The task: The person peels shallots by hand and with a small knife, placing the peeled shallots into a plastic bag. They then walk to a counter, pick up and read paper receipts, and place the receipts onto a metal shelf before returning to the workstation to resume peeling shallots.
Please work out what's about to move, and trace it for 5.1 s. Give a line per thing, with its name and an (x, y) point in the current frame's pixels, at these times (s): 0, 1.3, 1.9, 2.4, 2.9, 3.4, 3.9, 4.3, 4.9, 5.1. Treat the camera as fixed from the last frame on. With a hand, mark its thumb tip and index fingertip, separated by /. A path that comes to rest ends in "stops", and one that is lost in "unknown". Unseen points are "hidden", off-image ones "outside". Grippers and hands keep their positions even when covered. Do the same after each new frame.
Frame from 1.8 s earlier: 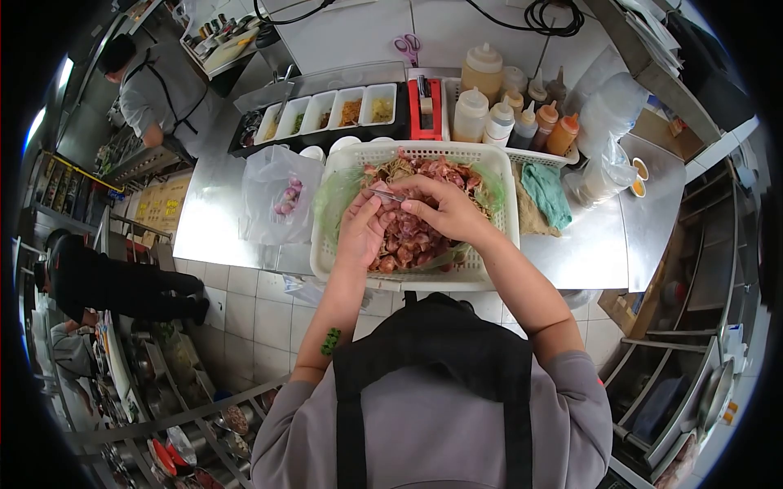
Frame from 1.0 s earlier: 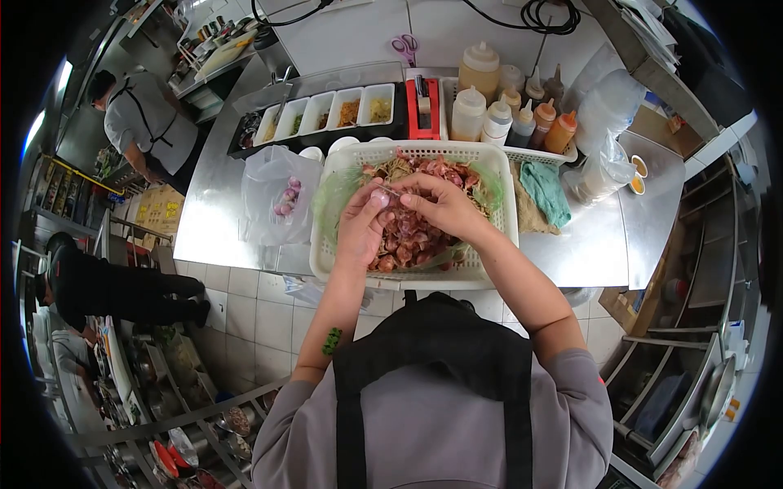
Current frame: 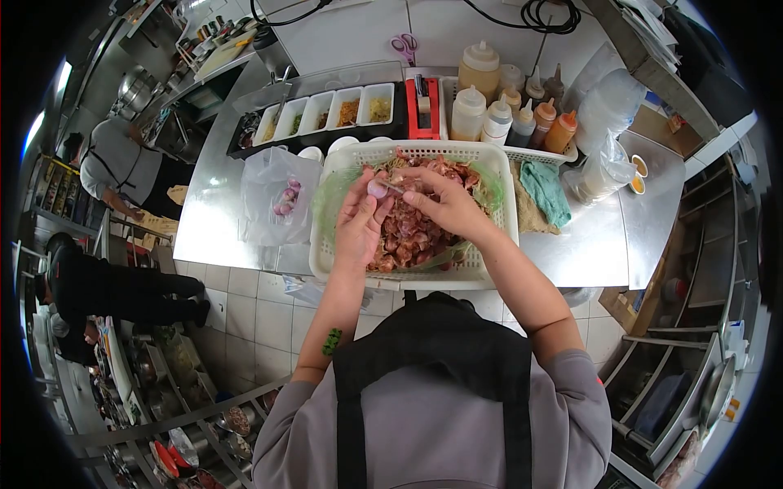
small paring knife: (394, 187) (391, 183) (400, 174) (381, 194) (381, 196) (387, 191) (407, 173) (407, 172) (415, 166) (415, 161)
pinkish-purple shallot: (377, 188) (378, 191) (366, 186) (370, 194) (372, 197) (376, 197) (354, 189) (260, 196) hidden hidden
left hand: (372, 199)/(368, 173) (372, 201)/(368, 179) (355, 194)/(359, 174) (363, 200)/(358, 188) (374, 201)/(361, 193) (378, 208)/(365, 192) (342, 195)/(351, 176) (266, 189)/(260, 186) (358, 257)/(357, 248) (356, 258)/(351, 247)
right hand: (407, 197)/(398, 177) (403, 195)/(398, 186) (412, 184)/(406, 174) (397, 207)/(391, 178) (393, 208)/(386, 184) (396, 201)/(389, 186) (418, 186)/(418, 169) (419, 186)/(432, 171) (425, 184)/(431, 169) (424, 181)/(428, 168)

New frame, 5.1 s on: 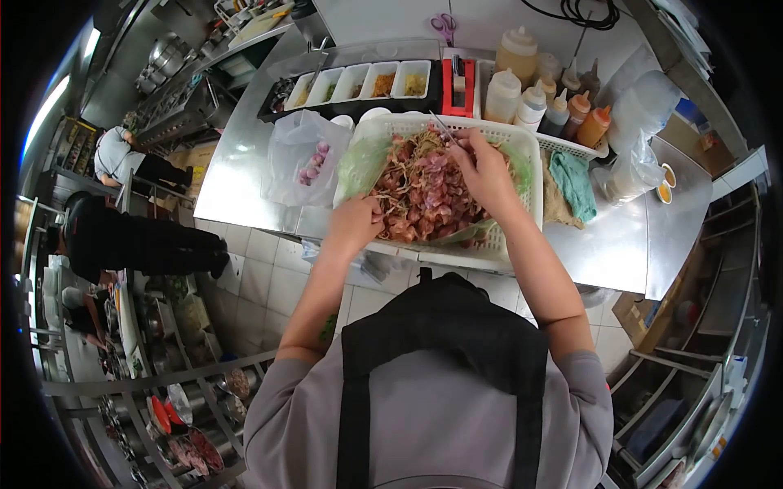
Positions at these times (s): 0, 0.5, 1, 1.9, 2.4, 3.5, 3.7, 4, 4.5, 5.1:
small paring knife: (447, 132) (394, 197) (422, 151) (415, 165) (437, 139) (412, 166) (409, 161) (425, 146) (410, 163) (423, 148)
reddish-purple shallot: hidden (383, 204) (400, 158) (406, 170) (422, 166) (405, 172) (412, 171) (418, 166) (401, 162) (401, 162)
left hand: (377, 224)/(373, 213) (393, 208)/(384, 203) (395, 160)/(399, 150) (408, 168)/(411, 160) (418, 168)/(425, 149) (403, 169)/(410, 152) (409, 173)/(414, 158) (410, 168)/(415, 149) (397, 165)/(397, 147) (395, 166)/(397, 147)
right hand: (453, 152)/(459, 141) (411, 215)/(407, 205) (436, 163)/(436, 150) (425, 175)/(420, 157) (444, 154)/(437, 142) (424, 178)/(417, 156) (424, 175)/(420, 157) (432, 160)/(429, 155) (424, 175)/(413, 149) (435, 161)/(425, 147)

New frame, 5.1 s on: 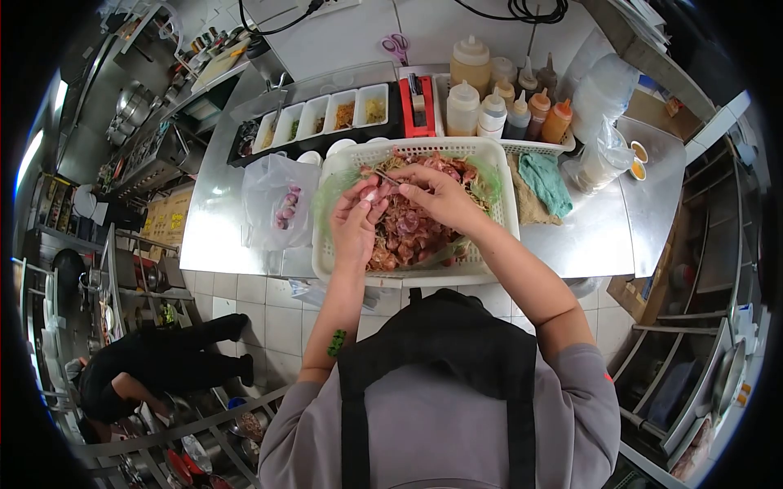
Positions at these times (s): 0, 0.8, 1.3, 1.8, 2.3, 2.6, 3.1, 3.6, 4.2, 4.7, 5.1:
small paring knife: (389, 178) (380, 190) (379, 191) (390, 177) (385, 194) (386, 195) (389, 191) (398, 173) (386, 196) stops
reddish-purple shallot: (371, 196) (371, 193) (374, 193) (381, 192) (383, 204) (379, 201) (387, 201) (382, 196) (381, 197) stops
left hand: (365, 200)/(364, 181) (366, 198)/(360, 178) (369, 198)/(366, 179) (374, 199)/(370, 179) (370, 205)/(382, 191) (365, 198)/(374, 184) (372, 204)/(379, 189) (370, 197)/(378, 180) (370, 199)/(371, 186) (373, 207)/(372, 196) (371, 201)/(372, 192)
right hand: (403, 190)/(391, 177) (395, 200)/(381, 177) (392, 201)/(381, 178) (401, 190)/(395, 175) (400, 206)/(388, 189) (400, 204)/(387, 187) (401, 203)/(390, 188) (410, 185)/(408, 176) (400, 206)/(387, 189) stops

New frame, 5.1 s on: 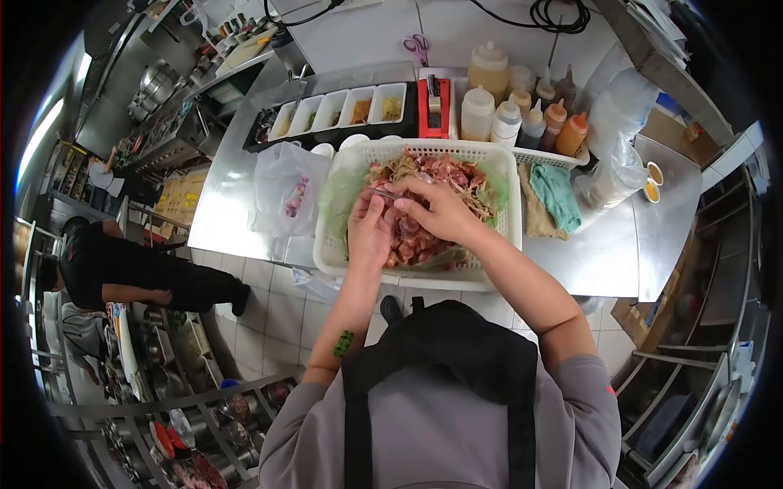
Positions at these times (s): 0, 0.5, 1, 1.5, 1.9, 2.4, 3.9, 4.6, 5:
small paring knife: (387, 193) (396, 183) (384, 192) (396, 187) (389, 195) (401, 178) (382, 202) (382, 204) (386, 198)
right hand: (400, 206)/(393, 190) (405, 192)/(398, 184) (399, 202)/(393, 188) (410, 195)/(398, 180) (400, 206)/(391, 190) (412, 192)/(406, 181) (395, 213)/(386, 196) (392, 214)/(385, 197) (394, 208)/(388, 198)

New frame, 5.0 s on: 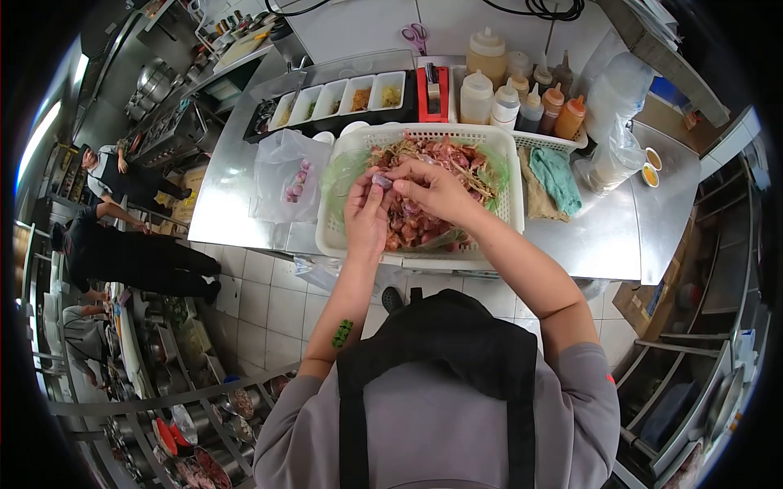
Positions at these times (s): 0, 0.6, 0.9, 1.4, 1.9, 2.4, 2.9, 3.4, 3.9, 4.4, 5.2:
small paring knife: (389, 176) (390, 180) (387, 182) (395, 172) (394, 168) (387, 181) (386, 182) (395, 164) (389, 178) (401, 162) (385, 182)
right hand: (397, 186)/(391, 177) (400, 186)/(394, 167) (399, 191)/(388, 174) (405, 180)/(398, 164) (404, 180)/(401, 167) (401, 185)/(401, 170) (399, 192)/(390, 176) (407, 174)/(399, 170) (400, 186)/(391, 170) (412, 174)/(404, 160) (399, 193)/(387, 173)

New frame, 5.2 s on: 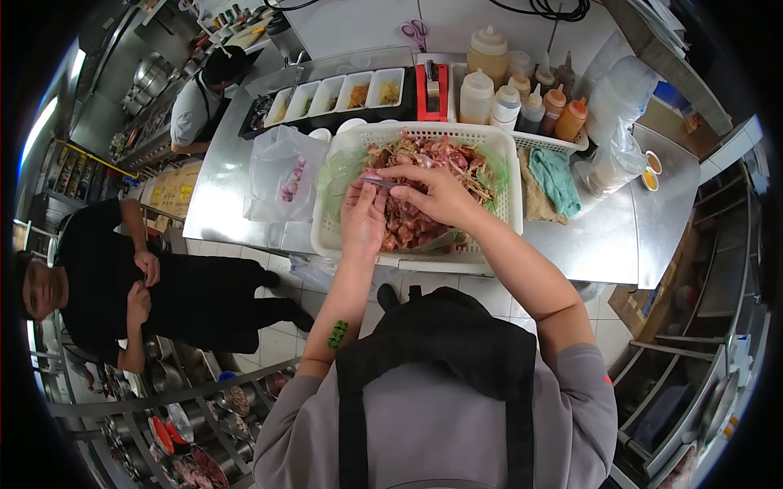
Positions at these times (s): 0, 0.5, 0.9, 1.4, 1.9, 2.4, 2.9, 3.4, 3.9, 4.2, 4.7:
small paring knife: (382, 183) (389, 176) (405, 159) (407, 156) (390, 182) (384, 186) (388, 178) (405, 156) (409, 153) stops
reddish-purple shallot: (372, 181) (380, 179) (384, 178) (375, 185) (374, 185) (371, 186) (378, 181) (371, 179) (279, 171) hidden hidden
left hand: (365, 186)/(366, 175) (375, 185)/(372, 174) (379, 188)/(378, 166) (368, 185)/(371, 164) (373, 189)/(368, 167) (374, 190)/(365, 176) (380, 189)/(369, 164) (368, 185)/(363, 160) (284, 169)/(277, 163) (277, 165)/(273, 160) (394, 216)/(383, 199)
right hand: (396, 195)/(384, 175) (400, 186)/(391, 170) (414, 169)/(408, 156) (418, 165)/(414, 152) (408, 186)/(397, 164) (398, 199)/(382, 180) (401, 188)/(390, 171) (414, 168)/(407, 153) (420, 166)/(432, 156) stops

